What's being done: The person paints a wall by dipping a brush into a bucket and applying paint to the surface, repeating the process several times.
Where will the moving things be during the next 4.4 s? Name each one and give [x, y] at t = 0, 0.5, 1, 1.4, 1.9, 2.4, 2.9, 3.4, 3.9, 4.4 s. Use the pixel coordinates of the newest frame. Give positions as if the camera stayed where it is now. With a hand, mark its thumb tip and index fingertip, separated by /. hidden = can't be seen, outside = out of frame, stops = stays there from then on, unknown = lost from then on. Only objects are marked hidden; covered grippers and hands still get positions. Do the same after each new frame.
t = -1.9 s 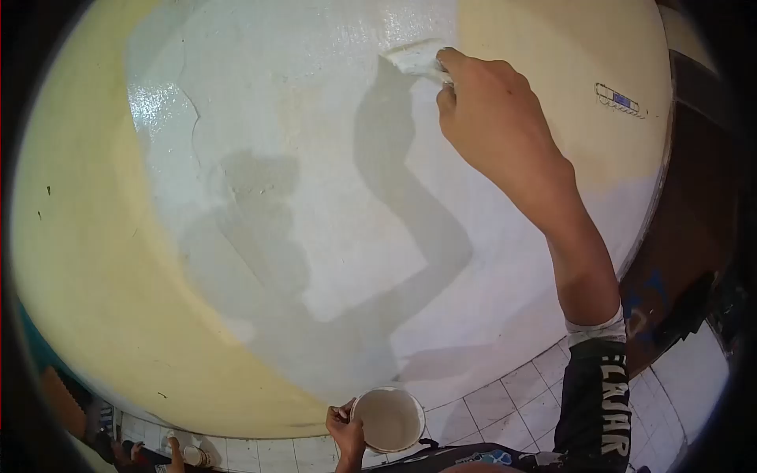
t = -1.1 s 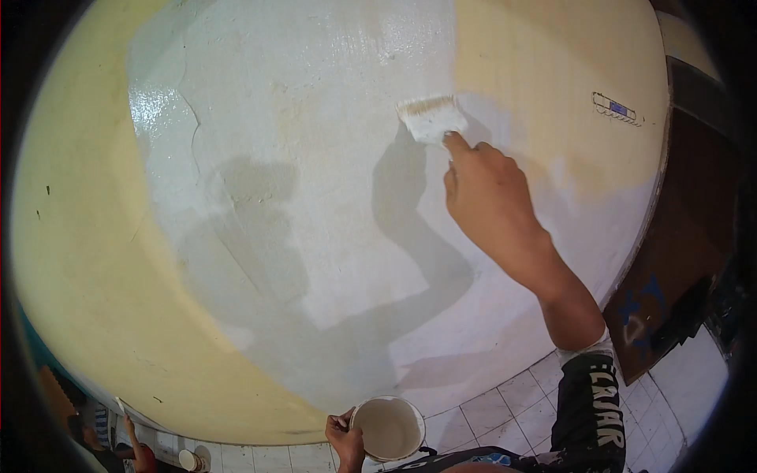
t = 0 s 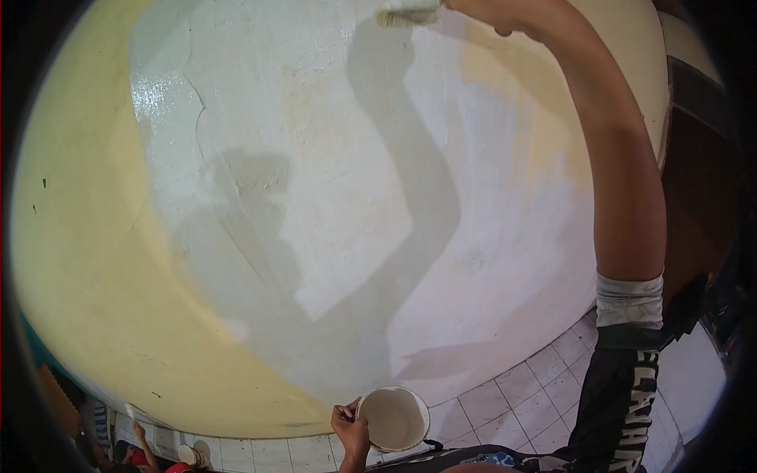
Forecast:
white paintbrush: [416, 7] [419, 131] [389, 28] [376, 90] [360, 182] [350, 210] [340, 238] [412, 173] [472, 124] [486, 31]
small white paint bucket: [393, 419] [385, 425] [375, 432] [374, 436] [374, 437] [362, 444] [355, 449] [357, 444] [388, 429] [414, 424]
left hand: [364, 418]/[349, 414] [355, 423]/[340, 418] [348, 427]/[333, 421] [347, 432]/[333, 425] [345, 435]/[331, 430] [334, 441]/[320, 435] [327, 446]/[311, 440] [326, 439]/[313, 438] [358, 428]/[341, 425] [384, 426]/[368, 421]
right hand: [467, 6]/[473, 15] [447, 169]/[444, 149] [433, 7]/[437, 11] outside [395, 181]/[391, 168] outside [374, 240]/[381, 232] outside [504, 144]/[501, 131] [506, 52]/[502, 42]

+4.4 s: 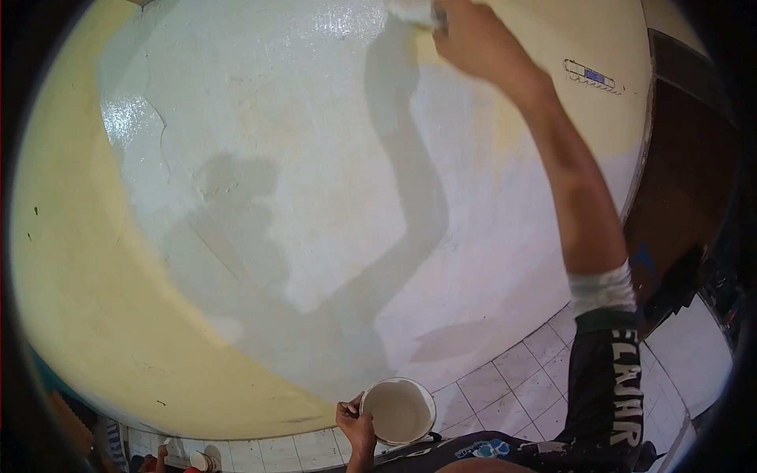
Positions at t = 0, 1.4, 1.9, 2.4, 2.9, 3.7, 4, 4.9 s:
white paintbrush: [416, 12] [496, 391] [481, 402] [476, 409] [513, 388] [529, 370] [545, 248] outside
small white paint bucket: [397, 412] [476, 390] [490, 394] [493, 397] [496, 393] [500, 381] [479, 381] [417, 423]
left hand: [368, 414]/[352, 410] [448, 382]/[440, 378] [467, 386]/[462, 377] [469, 386]/[466, 379] [470, 385]/[466, 380] [468, 381]/[457, 376] [444, 382]/[432, 378] [384, 418]/[375, 430]
right hand: [439, 29]/[436, 20] [514, 406]/[508, 397] [495, 409]/[485, 405] [490, 415]/[485, 413] [531, 392]/[530, 391] [555, 377]/[549, 384] [577, 277]/[570, 273] outside

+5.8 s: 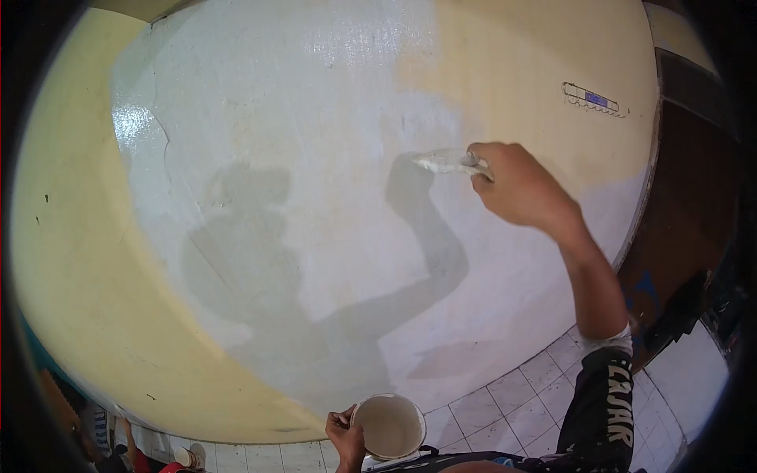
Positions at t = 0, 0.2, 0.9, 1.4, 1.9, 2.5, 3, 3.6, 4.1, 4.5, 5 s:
white paintbrush: [450, 162] [434, 108] [416, 53] [427, 107] [409, 18] [455, 140] [453, 28] [470, 145] [473, 167] [475, 184] [478, 130]
small white paint bucket: [388, 427] [390, 423] [387, 424] [390, 420] [391, 419] [385, 420] [389, 420] [394, 418] [403, 420] [402, 424] [409, 424]
left hand: [359, 424]/[344, 420] [361, 422]/[346, 418] [357, 421]/[341, 420] [361, 415]/[346, 413] [361, 417]/[347, 412] [356, 418]/[341, 414] [361, 417]/[344, 414] [365, 415]/[350, 411] [372, 419]/[358, 413] [373, 422]/[359, 416] [381, 422]/[365, 416]
right hand: [482, 176]/[477, 165] [465, 101]/[461, 94] [437, 85]/[437, 69] [458, 95]/[458, 92] [432, 19]/[437, 15] [483, 137]/[481, 130] [478, 41]/[478, 38] [497, 140]/[495, 136] [497, 20]/[499, 28] [498, 211]/[499, 205] [505, 119]/[499, 112]

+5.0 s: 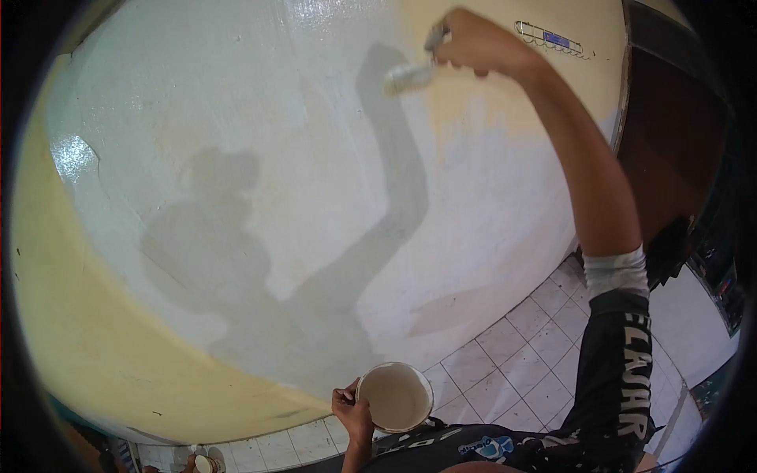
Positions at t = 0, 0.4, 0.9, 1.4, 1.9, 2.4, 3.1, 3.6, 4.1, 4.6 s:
white paintbrush: [414, 74] [408, 42] [440, 170] [447, 217] [452, 253] [443, 227] [424, 172] [363, 94] [377, 195] [391, 399]
small white paint bucket: [394, 397] [393, 396] [401, 395] [403, 397] [411, 398] [438, 400] [421, 403] [385, 407] [359, 415] [359, 427]
left hand: [365, 399]/[348, 396] [365, 401]/[347, 397] [371, 398]/[355, 393] [372, 399]/[356, 397] [381, 400]/[366, 399] [406, 406]/[391, 401] [391, 408]/[378, 405] [355, 411]/[340, 407] [331, 415]/[317, 410] [333, 424]/[319, 420]
right hand: [444, 58]/[438, 53] [431, 81]/[429, 62] [455, 180]/[454, 169] [451, 61]/[449, 45] [467, 258]/[465, 250] [490, 69]/[486, 59] [447, 203]/[444, 186] [400, 81]/[403, 78] [394, 231]/[395, 210] [409, 410]/[407, 401]

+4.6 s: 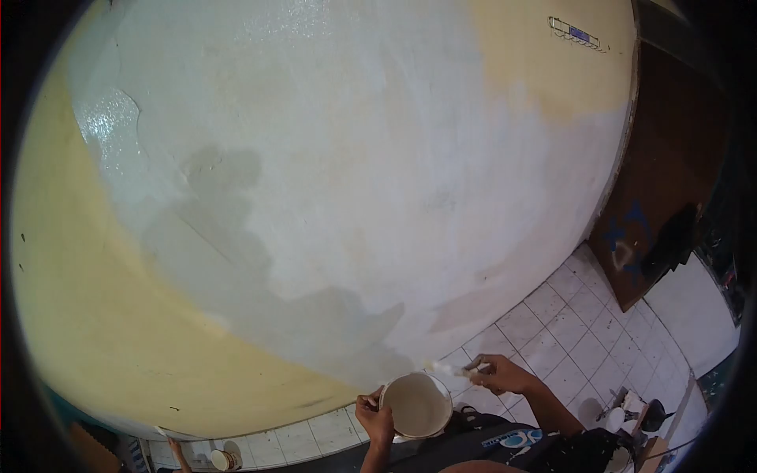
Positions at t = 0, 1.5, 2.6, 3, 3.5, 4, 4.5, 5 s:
white paintbrush: [454, 370] [595, 334] [579, 352] [575, 352] [592, 322] [581, 242] outside outside
small white paint bucket: [416, 406] [590, 340] [597, 340] [597, 339] [570, 345] [539, 356] [473, 381] [448, 392]
left hand: [388, 405]/[373, 402] [570, 336]/[566, 342] [579, 342]/[575, 338] [579, 339]/[576, 336] [551, 353]/[546, 350] [513, 360]/[508, 365] [445, 385]/[435, 389] [420, 385]/[411, 396]
right hand: [474, 379]/[469, 371] [609, 336]/[603, 330] [590, 357]/[585, 358] [587, 356]/[576, 356] [610, 318]/[604, 321] [603, 257]/[596, 255] outside outside

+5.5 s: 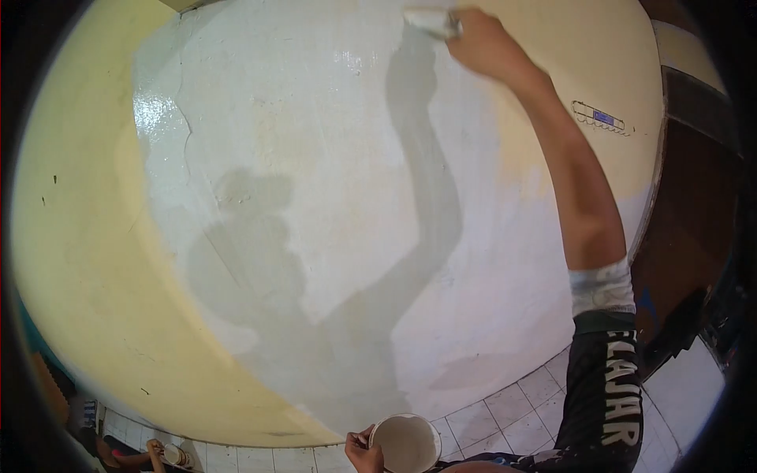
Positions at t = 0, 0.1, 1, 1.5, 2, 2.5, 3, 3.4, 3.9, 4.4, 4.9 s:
white paintbrush: [433, 21] [443, 60] [470, 85] [482, 98] [481, 21] [510, 42] [487, 52] [515, 18] [490, 115] [493, 71] [530, 288]
small white paint bucket: [405, 445] [402, 445] [398, 444] [401, 438] [405, 437] [406, 439] [410, 441] [406, 435] [399, 437] [404, 436] [428, 436]
left hand: [379, 432]/[368, 440] [375, 432]/[365, 442] [374, 431]/[361, 439] [378, 427]/[364, 431] [382, 429]/[368, 434] [384, 425]/[371, 430] [387, 426]/[375, 434] [384, 421]/[372, 427] [374, 428]/[362, 432] [378, 432]/[363, 431] [402, 432]/[388, 431]
right hand: [457, 41]/[456, 31] [467, 74]/[466, 60] [510, 11]/[512, 3] [509, 111]/[509, 97] [497, 33]/[497, 19] [535, 60]/[539, 65] [508, 66]/[511, 72] [532, 22]/[531, 19] [515, 147]/[512, 131] [512, 94]/[512, 78] [544, 312]/[542, 307]

